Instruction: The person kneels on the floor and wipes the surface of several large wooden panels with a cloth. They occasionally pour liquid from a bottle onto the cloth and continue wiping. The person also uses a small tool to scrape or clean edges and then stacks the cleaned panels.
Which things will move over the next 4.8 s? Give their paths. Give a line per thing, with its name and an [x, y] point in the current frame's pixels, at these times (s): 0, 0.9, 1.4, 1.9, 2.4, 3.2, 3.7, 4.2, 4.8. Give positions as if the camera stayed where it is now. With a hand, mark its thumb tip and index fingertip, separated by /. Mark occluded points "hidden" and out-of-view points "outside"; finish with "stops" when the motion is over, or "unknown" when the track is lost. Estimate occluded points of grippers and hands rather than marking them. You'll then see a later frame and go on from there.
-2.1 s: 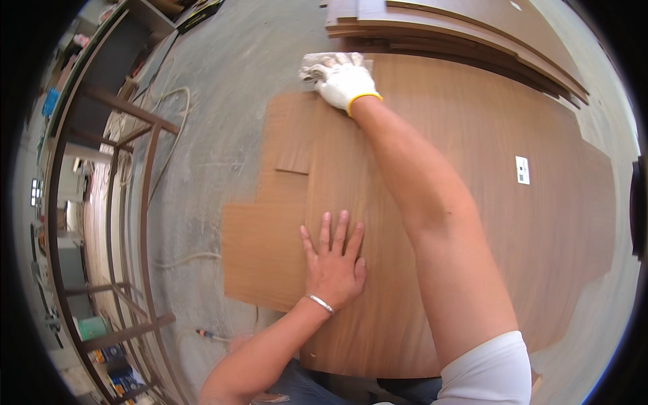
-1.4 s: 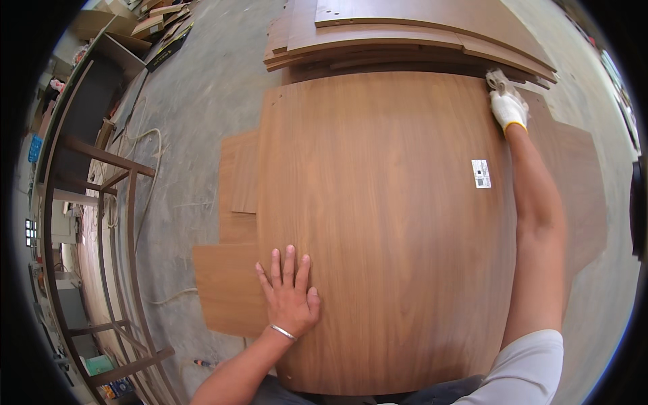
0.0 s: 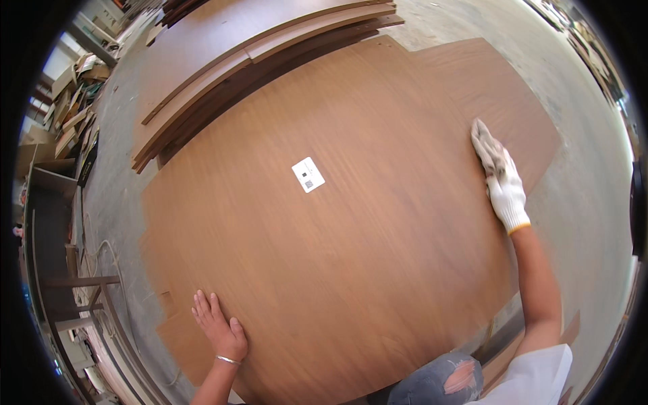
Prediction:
beige wiping cloth: [487, 147] [455, 110] [520, 239] [425, 316] [473, 269] [360, 193] [223, 352] [370, 338] [335, 197]
left hand: [232, 318]/[211, 294] [227, 307]/[208, 284] [231, 297]/[210, 277] [326, 374]/[310, 351] [322, 371]/[324, 355] outside/[375, 398] [371, 400]/[368, 389] [378, 398]/[380, 384] [374, 391]/[370, 377]
right hand: [494, 176]/[496, 148] [452, 129]/[458, 112] [509, 264]/[524, 242] [430, 329]/[425, 319] [463, 297]/[474, 275] [375, 228]/[367, 192] [255, 362]/[228, 358] [402, 349]/[374, 346] [344, 230]/[337, 196]

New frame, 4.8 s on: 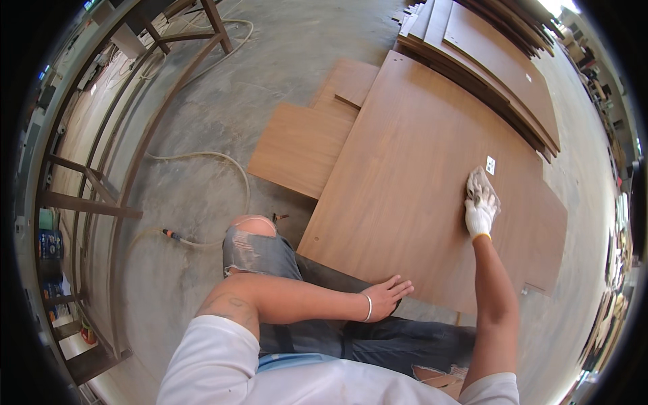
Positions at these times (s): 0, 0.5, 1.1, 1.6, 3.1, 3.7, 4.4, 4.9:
beige wiping cloth: [480, 186] [330, 165] [404, 286] [483, 320] [463, 290] [424, 289] [440, 289] [479, 316]
left hand: [388, 311]/[391, 300] [387, 313]/[389, 305] [387, 337]/[393, 332] [380, 296]/[400, 280] [378, 268]/[400, 255] [384, 274]/[406, 258] [378, 271]/[402, 260] [368, 264]/[393, 253]
right hand: [467, 203]/[478, 187] [338, 191]/[328, 175] [419, 311]/[401, 304] [464, 337]/[475, 328] [444, 308]/[453, 291] [424, 307]/[426, 294] [435, 308]/[444, 293] [488, 312]/[486, 307]

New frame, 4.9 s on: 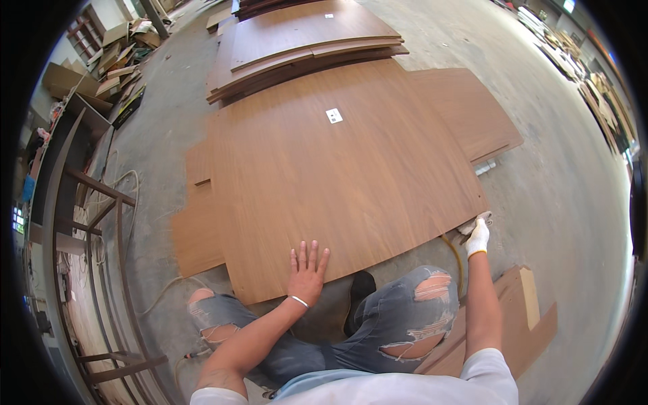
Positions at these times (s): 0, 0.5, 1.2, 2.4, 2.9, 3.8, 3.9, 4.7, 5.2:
beige wiping cloth: [475, 224] [469, 228] hidden [542, 161] [499, 105] hidden hidden [508, 55] [477, 58]
large brown wooden panel with white label: [339, 172] [338, 173] [338, 168] [318, 157] [296, 95] [316, 141] [319, 145] [237, 60] [247, 90]
left hand: [317, 273]/[326, 250] [336, 280]/[342, 258] [297, 283]/[309, 255] [151, 286]/[164, 241] [98, 184]/[89, 152] [130, 182]/[137, 163] [128, 184]/[136, 165] [67, 205]/[71, 190] [85, 203]/[91, 189]
right hand: [479, 214]/[474, 211] [468, 217]/[466, 215] [486, 204]/[483, 201] [565, 163]/[557, 146] [531, 107]/[523, 83] [513, 99]/[506, 86] [512, 101]/[508, 89] [553, 30]/[554, 22] [517, 16]/[513, 7]

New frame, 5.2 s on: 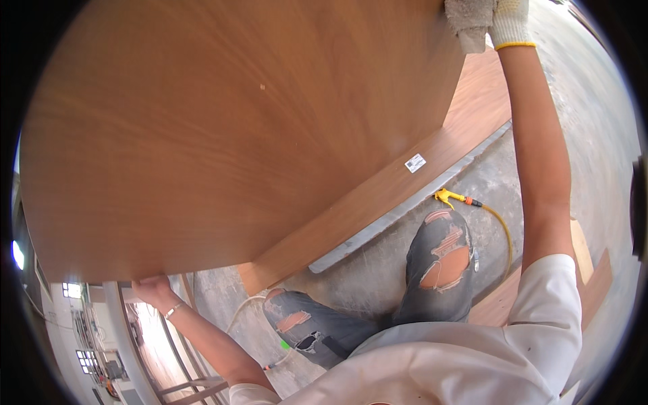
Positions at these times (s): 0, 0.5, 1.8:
beige wiping cloth: [469, 22] [474, 93] [362, 187]
large brown wooden panel with white label: [253, 116] [266, 126] [237, 167]
left hand: [130, 272]/[132, 257] [81, 259]/[86, 245] [79, 247]/[84, 240]
right hand: outside [486, 71]/[480, 71] [372, 181]/[371, 181]

